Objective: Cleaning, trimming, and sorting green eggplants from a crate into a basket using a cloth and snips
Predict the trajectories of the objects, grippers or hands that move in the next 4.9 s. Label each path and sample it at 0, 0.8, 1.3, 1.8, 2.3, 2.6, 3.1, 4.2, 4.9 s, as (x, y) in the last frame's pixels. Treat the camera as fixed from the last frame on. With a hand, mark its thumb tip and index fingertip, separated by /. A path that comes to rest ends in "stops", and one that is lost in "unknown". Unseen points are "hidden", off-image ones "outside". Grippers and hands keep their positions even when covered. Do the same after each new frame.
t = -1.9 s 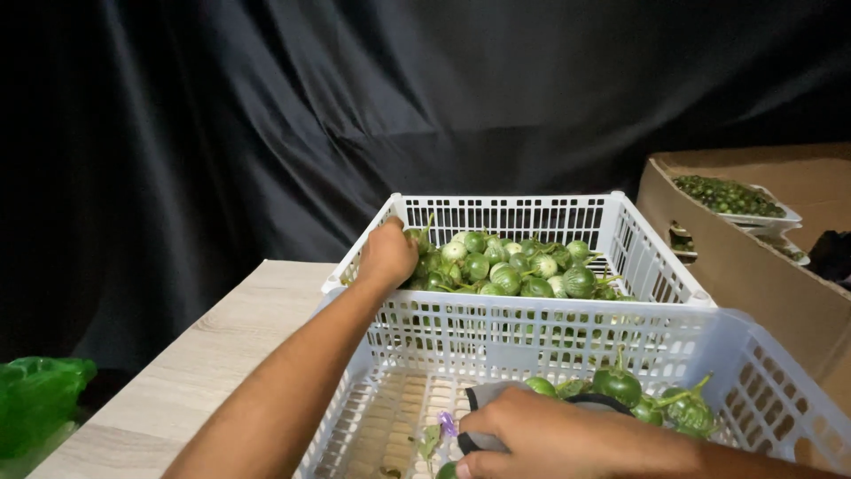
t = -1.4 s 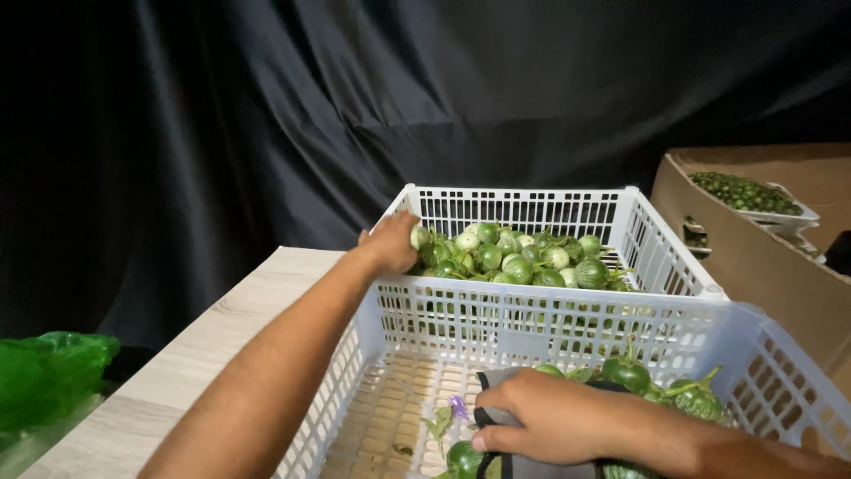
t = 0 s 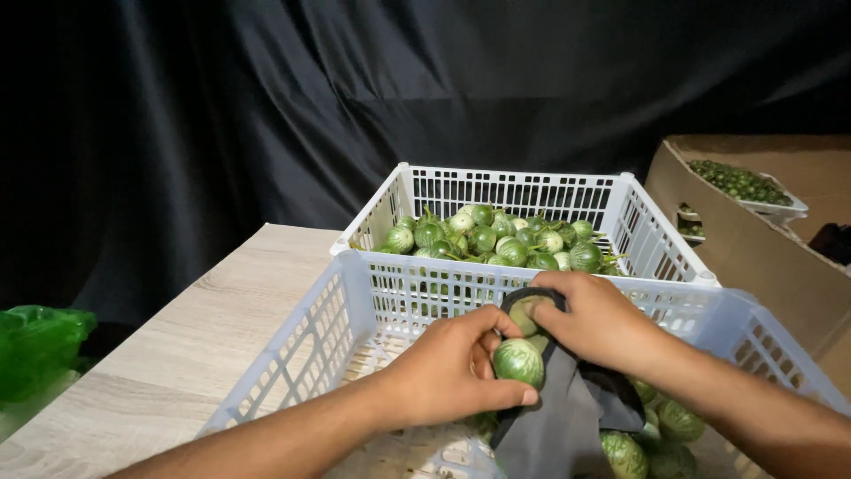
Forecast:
gray cloth with black trim: (558, 406) (525, 409) (551, 404) (533, 419) (555, 409) (541, 408) (552, 407) (526, 411) (554, 404)
green striped eggplant with stem: (517, 363) (481, 344) (514, 351) (492, 361) (522, 345) (504, 340) (515, 339) (497, 330) (524, 338)
left hand: (531, 401)/(516, 345) (483, 348)/(475, 343) (504, 380)/(509, 348) (494, 374)/(477, 364) (515, 379)/(532, 326) (505, 370)/(520, 322) (517, 374)/(528, 313) (510, 353)/(502, 323) (524, 374)/(528, 315)
right hand: (536, 304)/(531, 312) (484, 327)/(476, 297) (514, 295)/(502, 335) (484, 331)/(483, 356) (519, 293)/(501, 305) (510, 296)/(524, 271) (526, 282)/(514, 297) (516, 308)/(490, 281) (527, 308)/(515, 296)

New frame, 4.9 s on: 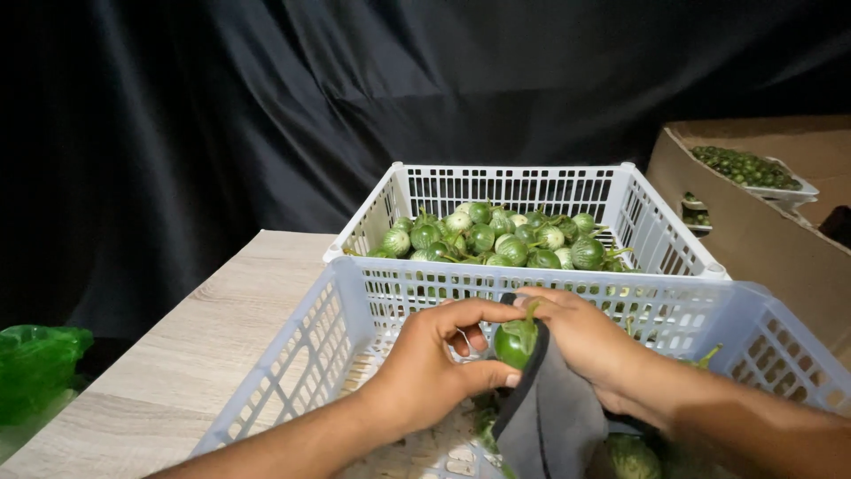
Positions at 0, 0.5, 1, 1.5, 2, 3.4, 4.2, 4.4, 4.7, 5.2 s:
gray cloth with black trim: (552, 406) (550, 413) (549, 423) (561, 422) (519, 428) (533, 411) (522, 411) (521, 404) (524, 394) (533, 406)
green striped eggplant with stem: (515, 342) (509, 338) (517, 361) (527, 355) (490, 339) (494, 318) (481, 313) (478, 313) (478, 307) (481, 320)
left hand: (517, 378)/(520, 316) (520, 368)/(517, 307) (511, 388)/(523, 342) (535, 394)/(531, 327) (494, 361)/(491, 329) (508, 344)/(501, 296) (480, 335)/(480, 298) (474, 339)/(478, 298) (475, 334)/(479, 292) (473, 344)/(484, 305)
right hand: (520, 308)/(509, 296) (514, 292)/(503, 312) (512, 296)/(514, 323) (518, 290)/(511, 315) (498, 327)/(472, 308) (517, 287)/(524, 268) (510, 307)/(523, 274) (510, 312)/(494, 267) (528, 307)/(497, 269) (505, 298)/(492, 294)

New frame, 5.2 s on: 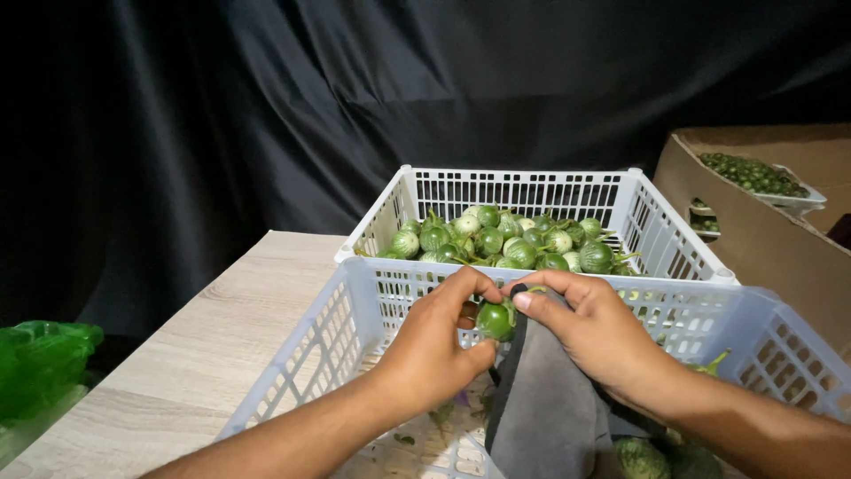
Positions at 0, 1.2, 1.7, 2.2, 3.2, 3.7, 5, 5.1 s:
gray cloth with black trim: (545, 406) (562, 453) (571, 442) (602, 441) (564, 438) (555, 440) (541, 433) (545, 434)
green striped eggplant with stem: (495, 319) (497, 294) (566, 226) hidden hidden hidden hidden hidden
left hand: (486, 343)/(497, 305) (510, 300)/(485, 280) (562, 237)/(565, 212) (580, 228)/(590, 211) outside (463, 433)/(445, 406) (505, 342)/(508, 313) (511, 348)/(515, 316)
right hand: (517, 299)/(504, 294) (503, 436)/(500, 418) (508, 439)/(492, 413) (519, 426)/(519, 425) (508, 384)/(523, 377) (503, 362)/(541, 379) (501, 318)/(489, 285) (514, 309)/(494, 295)

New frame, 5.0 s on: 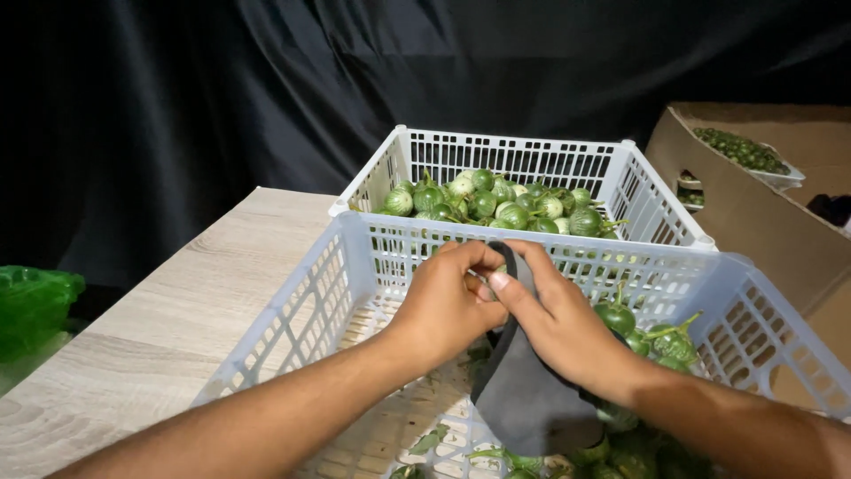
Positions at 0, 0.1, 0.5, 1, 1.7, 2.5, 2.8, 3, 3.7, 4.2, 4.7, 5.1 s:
gray cloth with black trim: (529, 386) (532, 386) (540, 374) (535, 395) (544, 384) (564, 368) (554, 382) (555, 389) (557, 392) (560, 374) (569, 388) (565, 345)
green striped eggplant with stem: (500, 273) (503, 284) (518, 297) (505, 304) (517, 299) (546, 306) (519, 286) (535, 300) (515, 283) (548, 285) (535, 301) (516, 271)
left hand: (498, 302)/(503, 275) (504, 308)/(509, 278) (522, 325)/(516, 281) (519, 324)/(499, 297) (511, 319)/(527, 282) (542, 335)/(550, 285) (516, 315)/(515, 281) (530, 330)/(538, 281) (530, 302)/(512, 279) (532, 311)/(565, 270) (534, 279)/(530, 309) (528, 298)/(512, 252)
right hand: (498, 279)/(486, 247) (511, 270)/(490, 257) (519, 250)/(503, 283) (512, 268)/(490, 292) (520, 253)/(499, 282) (534, 244)/(528, 270) (529, 253)/(526, 281) (530, 251)/(504, 266) (531, 254)/(506, 280) (562, 220)/(539, 267) (527, 247)/(535, 270) (609, 192)/(584, 187)

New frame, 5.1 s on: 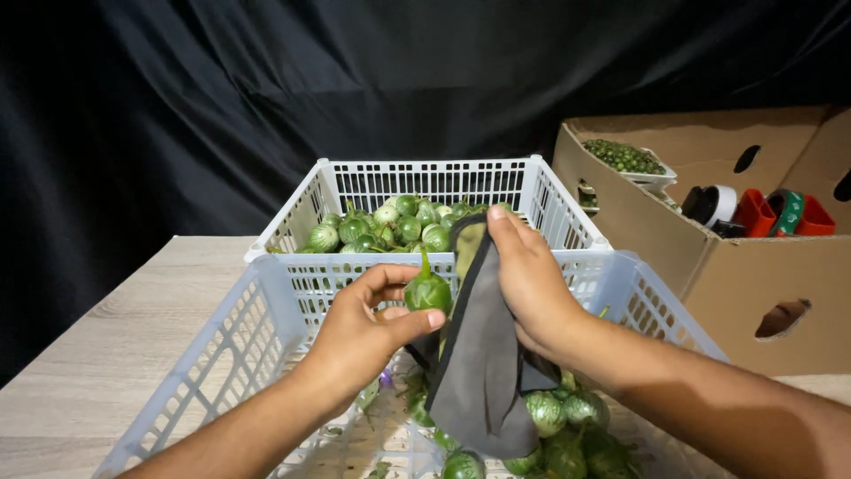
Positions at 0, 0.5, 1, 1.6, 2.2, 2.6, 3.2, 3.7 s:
gray cloth with black trim: (481, 359) (476, 399) (475, 385) (485, 402) (476, 403) (473, 401) (480, 382) (482, 393)
green striped eggplant with stem: (427, 294) (431, 313) (441, 287) (464, 324) (441, 316) (441, 310) (444, 314) (448, 342)
left hand: (439, 319)/(423, 276) (446, 346)/(424, 311) (433, 319)/(422, 274) (460, 350)/(468, 301) (449, 349)/(433, 303) (429, 332)/(447, 278) (447, 343)/(453, 288) (447, 370)/(451, 325)
right hand: (497, 210)/(482, 206) (444, 268)/(453, 300) (448, 242)/(440, 251) (439, 266)/(434, 309) (441, 264)/(430, 343) (447, 259)/(429, 281) (479, 217)/(444, 269) (442, 246)/(456, 289)

